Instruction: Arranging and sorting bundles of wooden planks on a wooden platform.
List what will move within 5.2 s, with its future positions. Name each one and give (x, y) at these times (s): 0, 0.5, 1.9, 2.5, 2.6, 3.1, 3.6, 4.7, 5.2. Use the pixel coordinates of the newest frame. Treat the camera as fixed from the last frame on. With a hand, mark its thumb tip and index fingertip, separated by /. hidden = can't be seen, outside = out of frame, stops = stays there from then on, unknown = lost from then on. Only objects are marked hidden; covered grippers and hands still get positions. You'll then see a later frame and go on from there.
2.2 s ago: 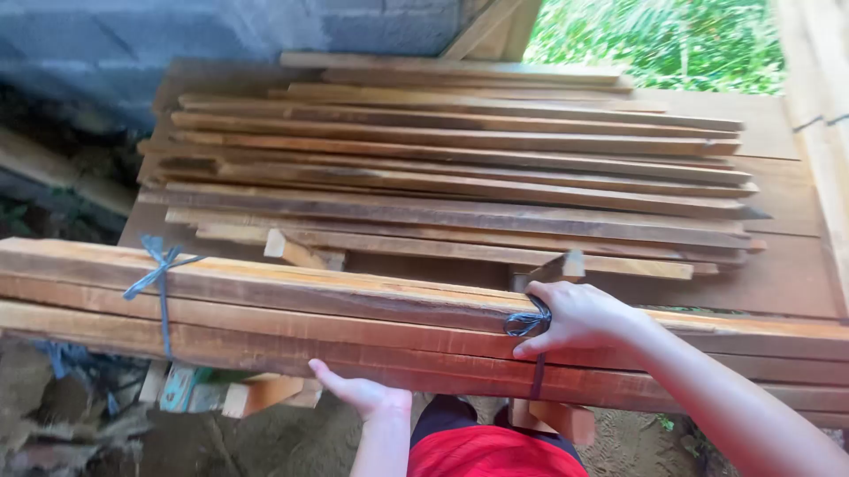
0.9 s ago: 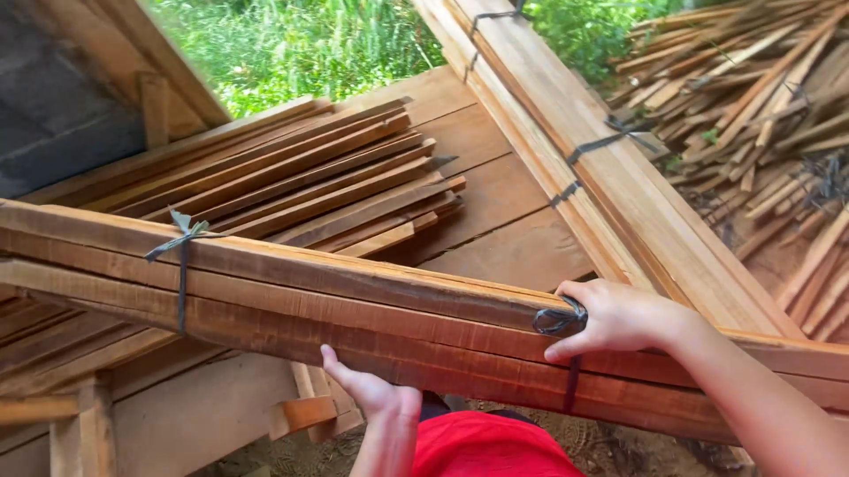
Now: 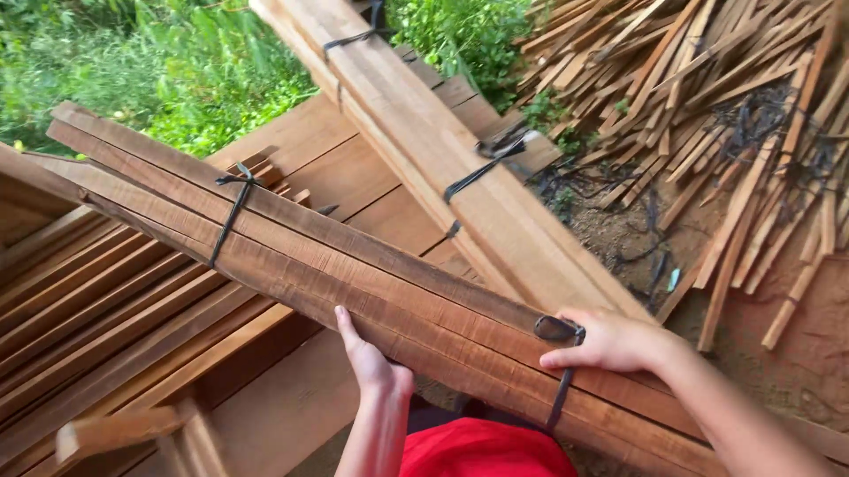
tied bundle of wooden planks: (398, 305) (445, 204) (421, 112) (421, 102) (417, 98) (450, 105) (494, 150) (524, 178) (555, 204)
left hand: (336, 311)/(365, 295) (404, 187)/(420, 188) (443, 152)/(416, 160) (437, 160)/(411, 161) (440, 175)/(418, 176) (526, 275)/(501, 261) (609, 342)/(561, 327) (626, 366)/(581, 338) (655, 399)/(607, 367)
right hand: (546, 366)/(556, 334) (573, 267)/(579, 267) (487, 156)/(500, 179) (489, 160)/(511, 146) (502, 171)/(526, 146) (597, 262)/(606, 238) (654, 320)/(648, 305) (659, 324)/(657, 319) (684, 353)/(685, 352)

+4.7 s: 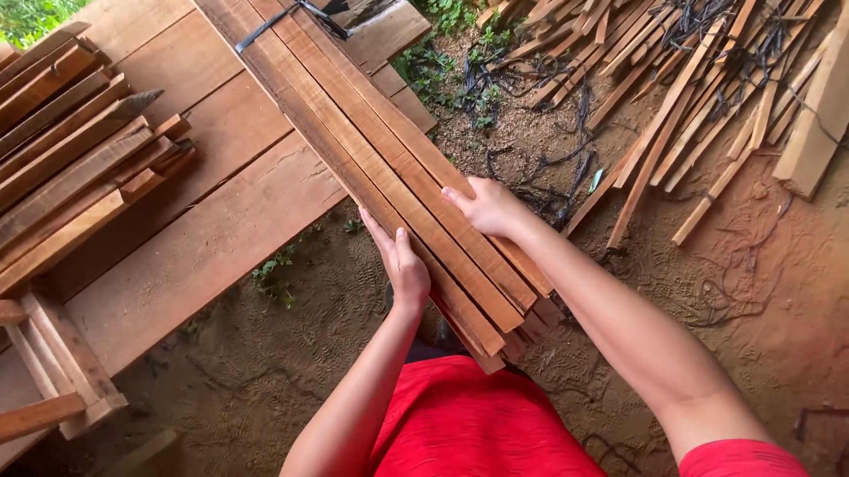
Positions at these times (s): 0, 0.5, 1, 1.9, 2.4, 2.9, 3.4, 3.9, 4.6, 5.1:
tied bundle of wooden planks: (245, 13) (271, 40) (272, 49) outside outside outside outside outside outside outside
left hand: (400, 232)/(362, 208) (419, 261)/(381, 234) (413, 263)/(383, 240) (402, 270)/(406, 246) (307, 187)/(319, 192) (213, 34)/(248, 37) (196, 2)/(213, 24) (209, 34)/(235, 56) (200, 37)/(186, 25) (116, 108)/(83, 88)
right hand: (443, 191)/(460, 190) (462, 218)/(483, 221) (477, 225)/(479, 209) (498, 231)/(469, 252) (442, 147)/(451, 133) outside outside/(266, 13) outside/(264, 11) outside (134, 77)/(140, 28)

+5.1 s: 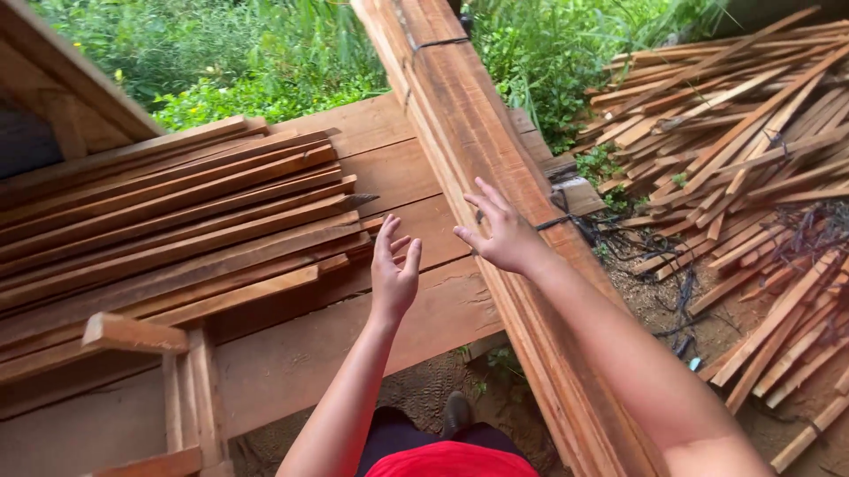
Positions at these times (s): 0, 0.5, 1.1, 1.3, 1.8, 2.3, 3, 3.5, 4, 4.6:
thin wooden plank with pointed ends: (100, 268) (100, 268) (100, 268) (100, 268) (100, 268) (100, 268) (100, 268) (100, 268) (88, 286) outside
left hand: (419, 243)/(395, 219) (150, 303)/(116, 272) (41, 335)/(23, 314) (39, 330)/(27, 311) outside outside (12, 288)/outside (3, 286)/outside (18, 311)/outside outside
right hand: (457, 233)/(468, 196) (218, 300)/(227, 257) (62, 329)/(77, 291) (38, 332)/(50, 299) outside (20, 338)/(49, 308) (68, 269)/(83, 234) (49, 266)/(83, 231) (92, 288)/(106, 256) outside

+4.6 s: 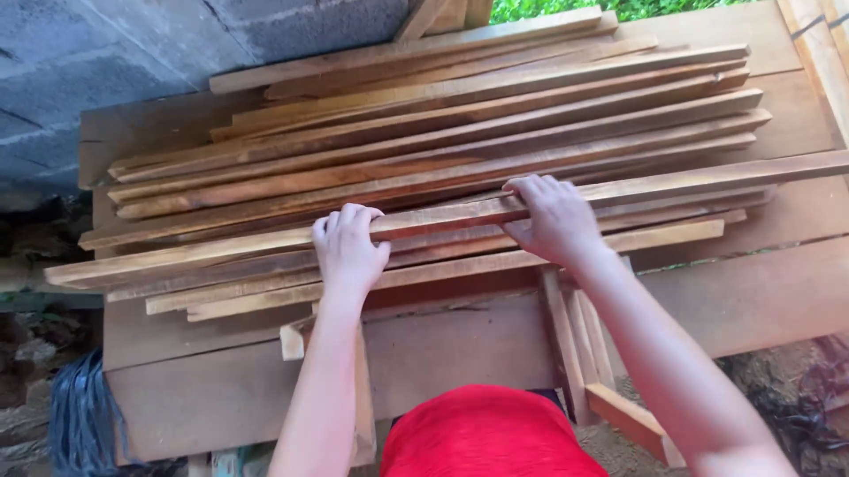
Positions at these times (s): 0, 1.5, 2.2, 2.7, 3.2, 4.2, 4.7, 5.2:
thin wooden plank with pointed ends: (451, 215) (462, 317) (477, 386) (480, 398) stops
left hand: (387, 244)/(380, 216) (422, 339)/(418, 318) (442, 404)/(428, 384) (439, 420)/(426, 398) (438, 419)/(426, 400) (438, 417)/(431, 399) (439, 400)/(430, 402) (415, 299)/(413, 286)
right hand: (503, 225)/(511, 188) (484, 327)/(487, 305) (494, 400)/(505, 376) (496, 411)/(508, 388) (489, 416)/(498, 399) (488, 407)/(504, 383) (484, 407)/(511, 397) (487, 281)/(499, 258)

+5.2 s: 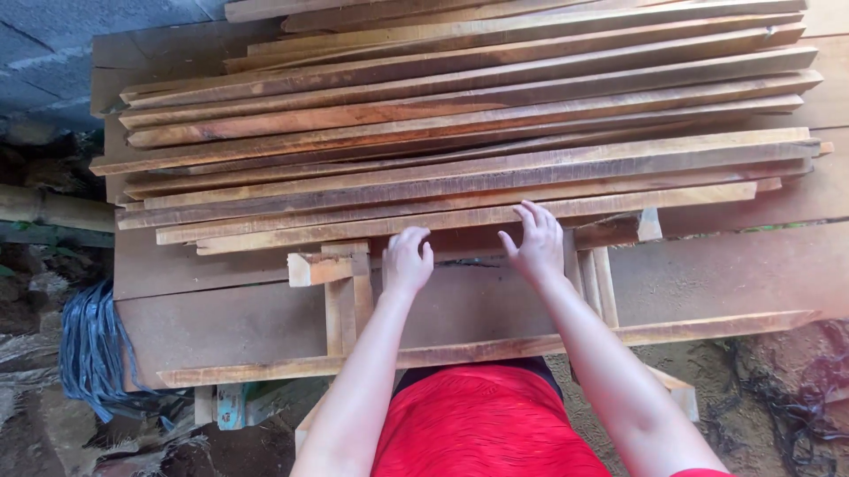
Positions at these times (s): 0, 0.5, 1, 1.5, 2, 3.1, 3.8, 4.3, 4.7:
thin wooden plank with pointed ends: (480, 350) (480, 350) (480, 350) (480, 350) (480, 350) (477, 353) (479, 354) (480, 354) (471, 287)
light wooden plank with square ends: (471, 217) (473, 218) (478, 207) (493, 302) (468, 272) (478, 334) (483, 334) (483, 336) (472, 276)
left hand: (427, 246)/(426, 233) (417, 237)/(407, 216) (405, 240)/(391, 217) (428, 325)/(417, 307) (424, 287)/(410, 267) (458, 370)/(464, 359) (459, 371)/(464, 359) (461, 369)/(442, 320) (446, 302)/(430, 269)
right hand: (502, 232)/(517, 208) (516, 228)/(518, 207) (565, 214)/(577, 187) (537, 312)/(541, 288) (502, 284)/(504, 263) (479, 340)/(483, 321) (468, 349)/(492, 330) (483, 365)/(493, 333) (473, 301)/(484, 272)

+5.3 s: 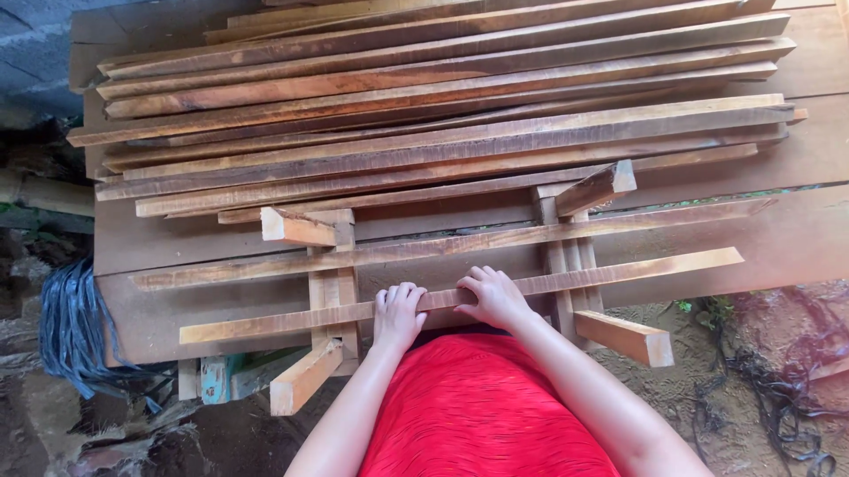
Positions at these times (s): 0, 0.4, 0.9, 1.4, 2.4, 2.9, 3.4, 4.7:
thin wooden plank with pointed ends: (454, 244) (454, 244) (454, 244) (451, 246) (453, 300) (457, 301) (459, 288) (463, 301)
light wooden plank with square ends: (458, 295) (459, 309) (460, 316) (461, 318) (460, 318) (466, 319) stops
left hand: (425, 315)/(423, 291) (430, 328)/(421, 305) (434, 330)/(422, 310) (433, 334)/(424, 309) (432, 331)/(436, 330) (439, 330)/(441, 328) stops
right hand: (457, 311)/(463, 289) (455, 317)/(476, 302) (455, 326)/(480, 312) (446, 260)/(460, 227) (444, 322)/(475, 304) (449, 320)/(478, 300) (449, 307)/(467, 292) (446, 298)/(464, 298)

